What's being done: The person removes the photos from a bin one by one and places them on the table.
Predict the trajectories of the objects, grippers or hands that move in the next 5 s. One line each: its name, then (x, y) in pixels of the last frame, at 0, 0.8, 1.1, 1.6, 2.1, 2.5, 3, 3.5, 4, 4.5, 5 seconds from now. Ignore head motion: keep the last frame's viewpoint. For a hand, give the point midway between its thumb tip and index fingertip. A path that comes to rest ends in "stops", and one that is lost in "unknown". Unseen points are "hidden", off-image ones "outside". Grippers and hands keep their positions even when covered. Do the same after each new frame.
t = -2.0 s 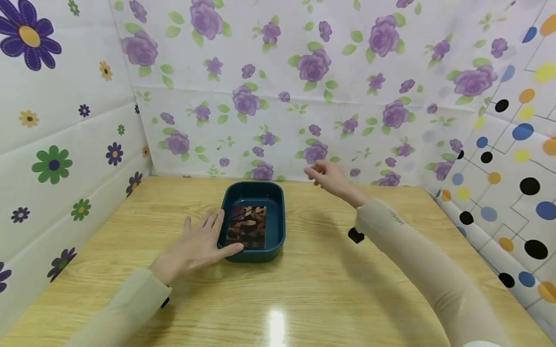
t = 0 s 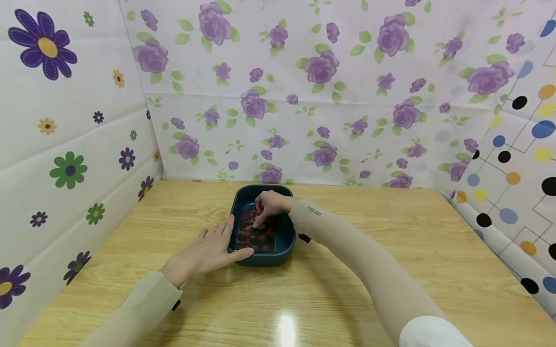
dark reddish-brown color photo: (256, 231) (257, 222) (266, 196) (329, 201) (339, 214) stops
right hand: (255, 218) (253, 208) (266, 184) (320, 187) (328, 202) (325, 206) (299, 189) (261, 201) (255, 220) (256, 222) (255, 212)

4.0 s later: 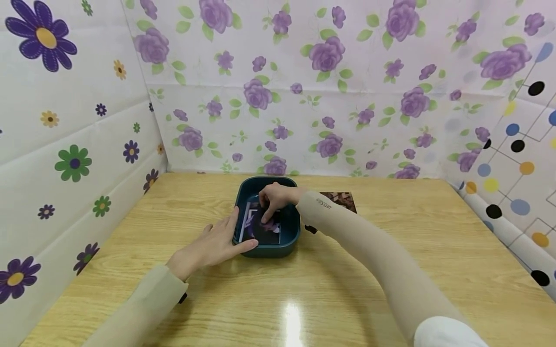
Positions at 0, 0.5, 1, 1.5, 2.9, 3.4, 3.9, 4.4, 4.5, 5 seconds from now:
dark purple portrait photo: (261, 223) (261, 222) (260, 217) (280, 189) (380, 211) stops
right hand: (260, 212) (260, 214) (259, 205) (280, 174) (369, 194) (358, 191) (292, 179) (263, 201) (261, 204) (258, 212)

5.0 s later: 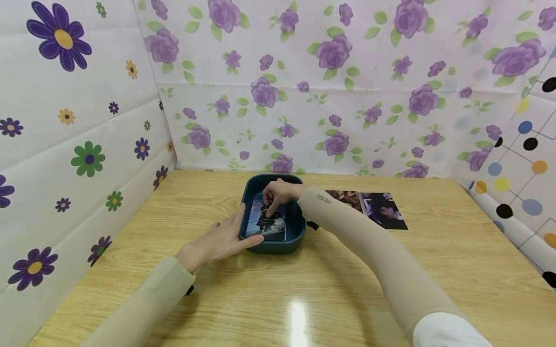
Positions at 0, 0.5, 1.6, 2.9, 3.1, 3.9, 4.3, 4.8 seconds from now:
blue photo of a figure in dark clothes: (267, 219) (266, 216) (367, 178) (415, 212) (421, 212) stops
right hand: (264, 209) (264, 208) (363, 165) (405, 197) (390, 189) (288, 183) (268, 199) (267, 212)

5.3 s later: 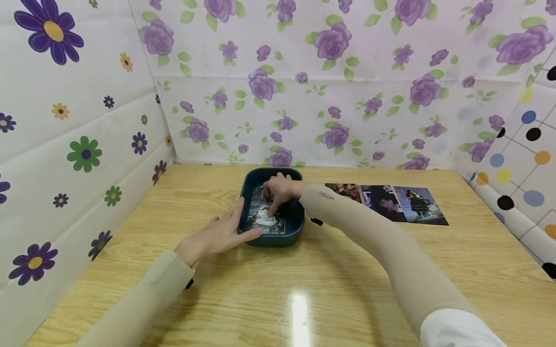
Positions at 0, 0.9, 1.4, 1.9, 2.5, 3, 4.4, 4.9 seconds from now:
black-and-white photo of a figure in a white dress: (267, 212) (306, 165) (434, 184) (470, 206) (461, 207) (462, 212) stops
right hand: (266, 206) (303, 153) (420, 167) (455, 185) (446, 193) (417, 181) (269, 201) (269, 204)

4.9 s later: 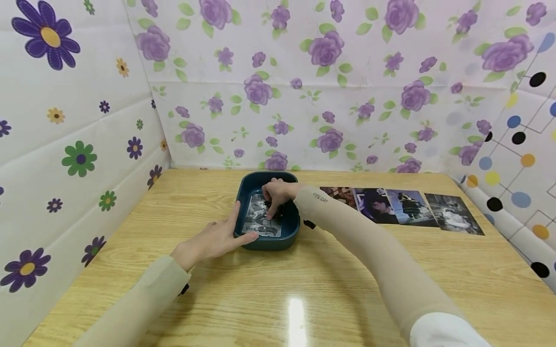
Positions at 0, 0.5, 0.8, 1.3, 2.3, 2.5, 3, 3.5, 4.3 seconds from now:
dark black-and-white scene photo: (263, 215) (262, 204) (273, 184) (335, 215) (350, 249) stops
right hand: (265, 208) (261, 191) (276, 172) (330, 198) (337, 231) (318, 211) (269, 196) (265, 207) (264, 208)

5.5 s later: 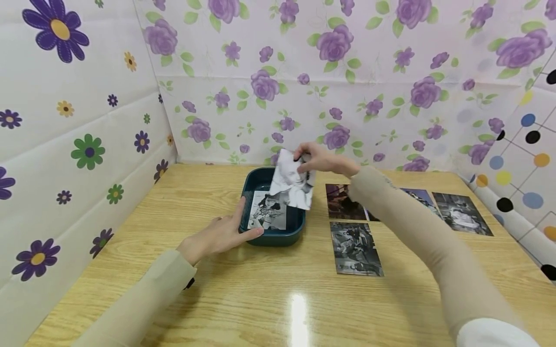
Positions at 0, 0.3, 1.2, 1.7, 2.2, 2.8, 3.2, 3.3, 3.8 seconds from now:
black-and-white close-up photo of a woman: (292, 179) (351, 194) (405, 252) (396, 250) stops
white-background photo of a dark-haired woman: (268, 210) (268, 210) (268, 210) (268, 210) (268, 210) (267, 210) (269, 203) (271, 198) hidden
right hand: (294, 167) (344, 179) (390, 233) (334, 200) (271, 192) (267, 203) (268, 192) (270, 186) unknown

